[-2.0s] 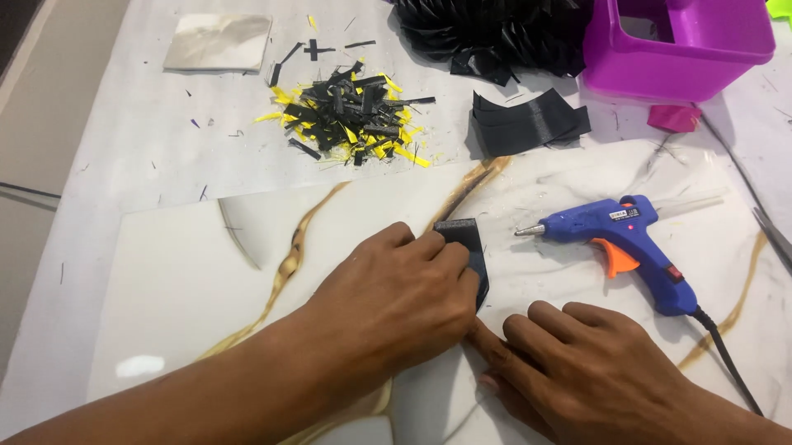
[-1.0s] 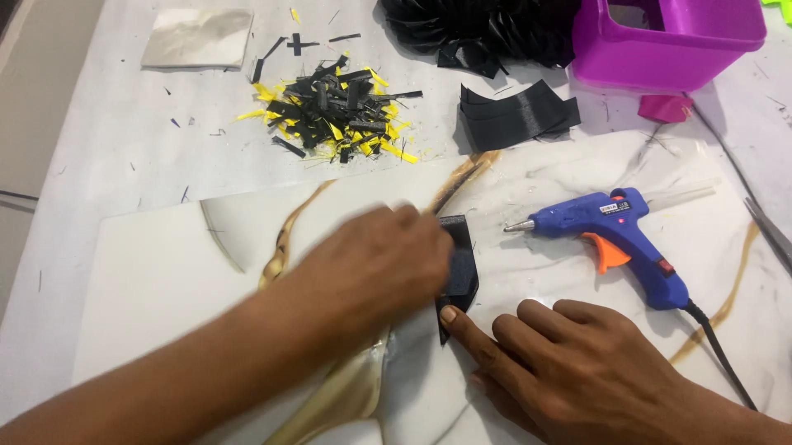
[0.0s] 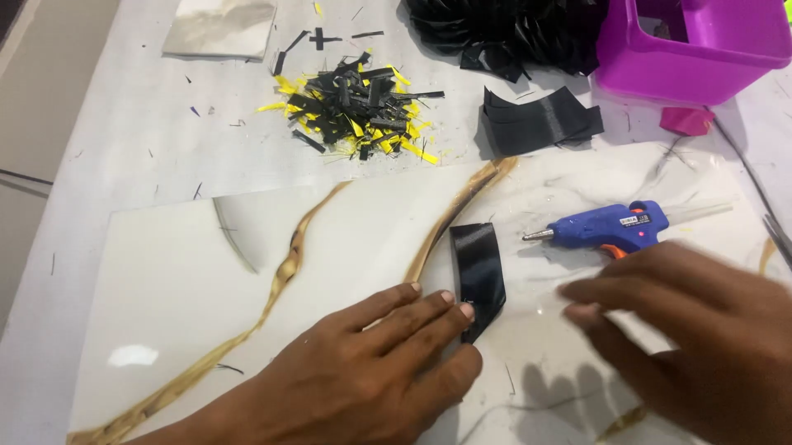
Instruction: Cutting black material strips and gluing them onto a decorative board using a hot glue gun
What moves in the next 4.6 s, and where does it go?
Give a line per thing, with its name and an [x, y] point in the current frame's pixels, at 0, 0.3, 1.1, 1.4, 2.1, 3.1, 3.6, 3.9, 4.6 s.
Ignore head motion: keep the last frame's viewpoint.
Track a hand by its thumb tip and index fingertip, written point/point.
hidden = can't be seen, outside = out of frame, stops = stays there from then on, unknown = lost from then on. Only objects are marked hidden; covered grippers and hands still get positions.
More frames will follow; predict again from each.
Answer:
black ribbon strip with pointed end: [479, 279] [481, 275] [465, 277] [460, 318] [463, 337] [460, 345] [462, 333] [484, 314] [458, 328]
left hand: [466, 371]/[467, 360] [456, 368]/[483, 369] [463, 348]/[488, 289] [452, 346]/[477, 317] [422, 330]/[437, 324] [406, 300]/[404, 279] [405, 284]/[418, 252] [419, 297]/[434, 266] [423, 332]/[421, 320]
right hand: [568, 304]/[561, 298] [642, 249]/[632, 225] [509, 234]/[481, 193] [469, 292]/[448, 252] [459, 280]/[444, 249] [457, 294]/[423, 273] [459, 285]/[444, 269] [465, 298]/[451, 285] [467, 307]/[455, 287]

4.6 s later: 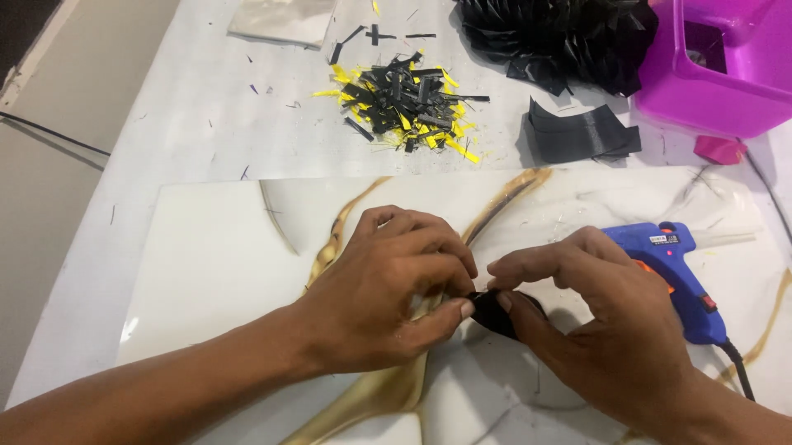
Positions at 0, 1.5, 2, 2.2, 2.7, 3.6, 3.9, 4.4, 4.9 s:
black ribbon strip with pointed end: [497, 314] [461, 286] [456, 260] [454, 257] [457, 270] [514, 303] [518, 298] [517, 304] [517, 307]
left hand: [465, 314]/[463, 302] [441, 243]/[446, 237] [429, 225]/[440, 196] [428, 223]/[439, 194] [433, 239]/[444, 199] [463, 277]/[477, 249] [473, 330]/[497, 285] [466, 321]/[496, 281] [466, 325]/[496, 280]
right hand: [505, 296]/[497, 275] [632, 423]/[602, 376] [588, 376]/[599, 370] [568, 371]/[548, 352] [546, 298]/[544, 265] [515, 248]/[524, 255] [516, 243]/[532, 252] [518, 266]/[505, 258] [529, 256]/[510, 259]

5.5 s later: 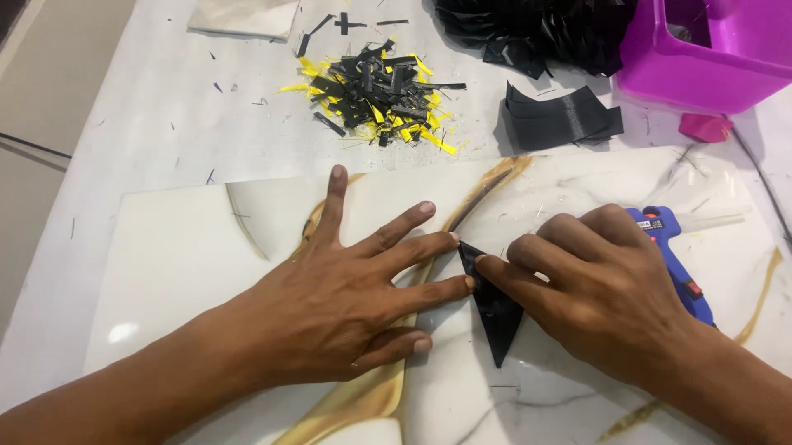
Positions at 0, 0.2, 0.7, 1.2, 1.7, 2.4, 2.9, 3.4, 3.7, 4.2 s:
blue hot glue gun: [666, 245] [666, 245] [666, 245] [666, 245] [657, 227] [620, 240] [605, 254] [601, 258] [600, 260] [598, 264]
left hand: [428, 340]/[473, 284] [434, 366]/[474, 285] [431, 368]/[476, 284] [431, 365]/[475, 283] [434, 364]/[475, 282] [430, 364]/[475, 284] [424, 396]/[475, 281] stops
right hand: [504, 257]/[486, 259] [497, 264]/[485, 261] [502, 266]/[479, 261] [667, 194]/[674, 212] [660, 288]/[674, 266] [593, 278]/[579, 291] [585, 290]/[576, 333] [582, 293]/[625, 371] [576, 296]/[646, 362] [569, 297]/[648, 364]

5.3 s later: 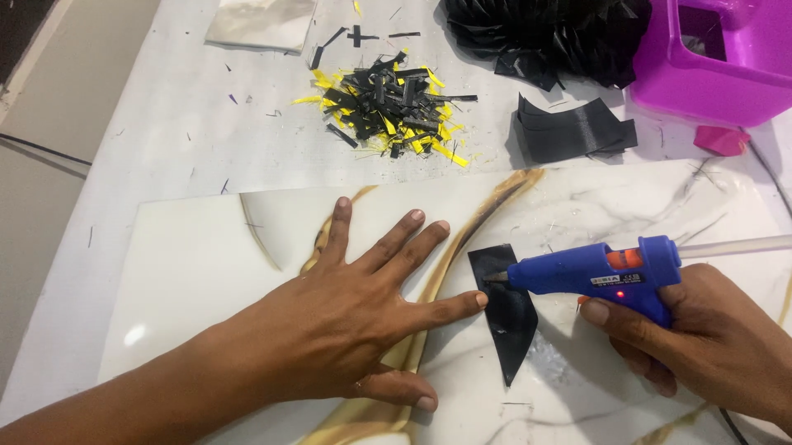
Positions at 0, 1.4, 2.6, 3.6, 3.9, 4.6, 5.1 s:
blue hot glue gun: [609, 278] [603, 264] [611, 275] [603, 266] [617, 272] [625, 297] [617, 288]
right hand: [579, 306]/[651, 372] [577, 297]/[633, 357] [585, 306]/[652, 370] [577, 295]/[649, 371] [584, 296]/[657, 382] [599, 318]/[631, 377] [592, 312]/[624, 363]

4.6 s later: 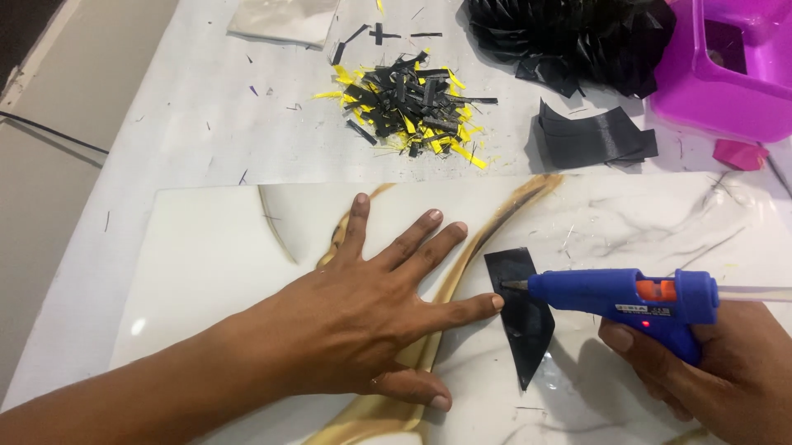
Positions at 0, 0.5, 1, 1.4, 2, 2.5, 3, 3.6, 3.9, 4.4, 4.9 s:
blue hot glue gun: [640, 305] [632, 296] [630, 290] [638, 307] [628, 290] [639, 305] [634, 316] [617, 295] [640, 312] [637, 316] [625, 301]
right hand: [612, 326]/[643, 386] [606, 319]/[637, 372] [598, 314]/[640, 370] [610, 334]/[640, 369] [602, 314]/[648, 374] [615, 328]/[657, 385] [613, 339]/[592, 294] [598, 325]/[647, 348] [611, 339]/[635, 349] [613, 342]/[642, 368] [603, 329]/[667, 369]

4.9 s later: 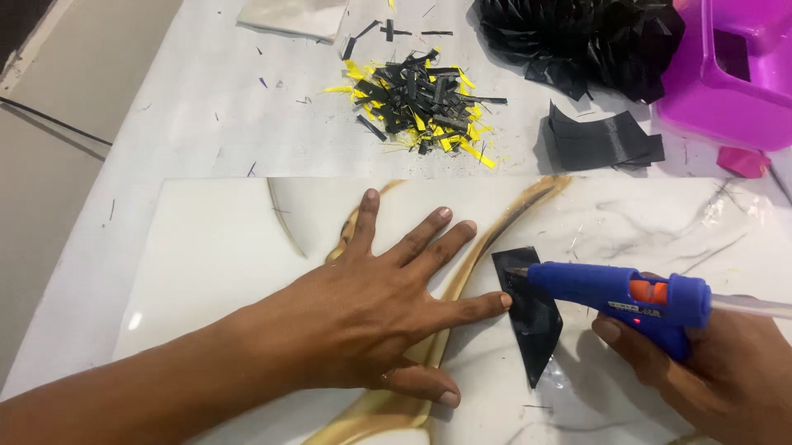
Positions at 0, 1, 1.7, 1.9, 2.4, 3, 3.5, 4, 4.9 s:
blue hot glue gun: [631, 302] [637, 276] [670, 240] [698, 220] [673, 238] stops
left hand: [460, 403]/[512, 297] [460, 404]/[514, 296] [461, 406]/[514, 300] [462, 404]/[515, 297] [461, 405]/[512, 299] [462, 403]/[516, 299] [461, 403]/[513, 298] [461, 401]/[511, 297] [457, 400]/[492, 268]
right hand: [608, 329]/[671, 370] [614, 309]/[648, 335] [658, 263]/[694, 331] [701, 232]/[714, 308] [692, 226]/[748, 309] [534, 286]/[529, 256] [542, 283]/[539, 257] [537, 266]/[533, 249] [533, 280]/[519, 259]

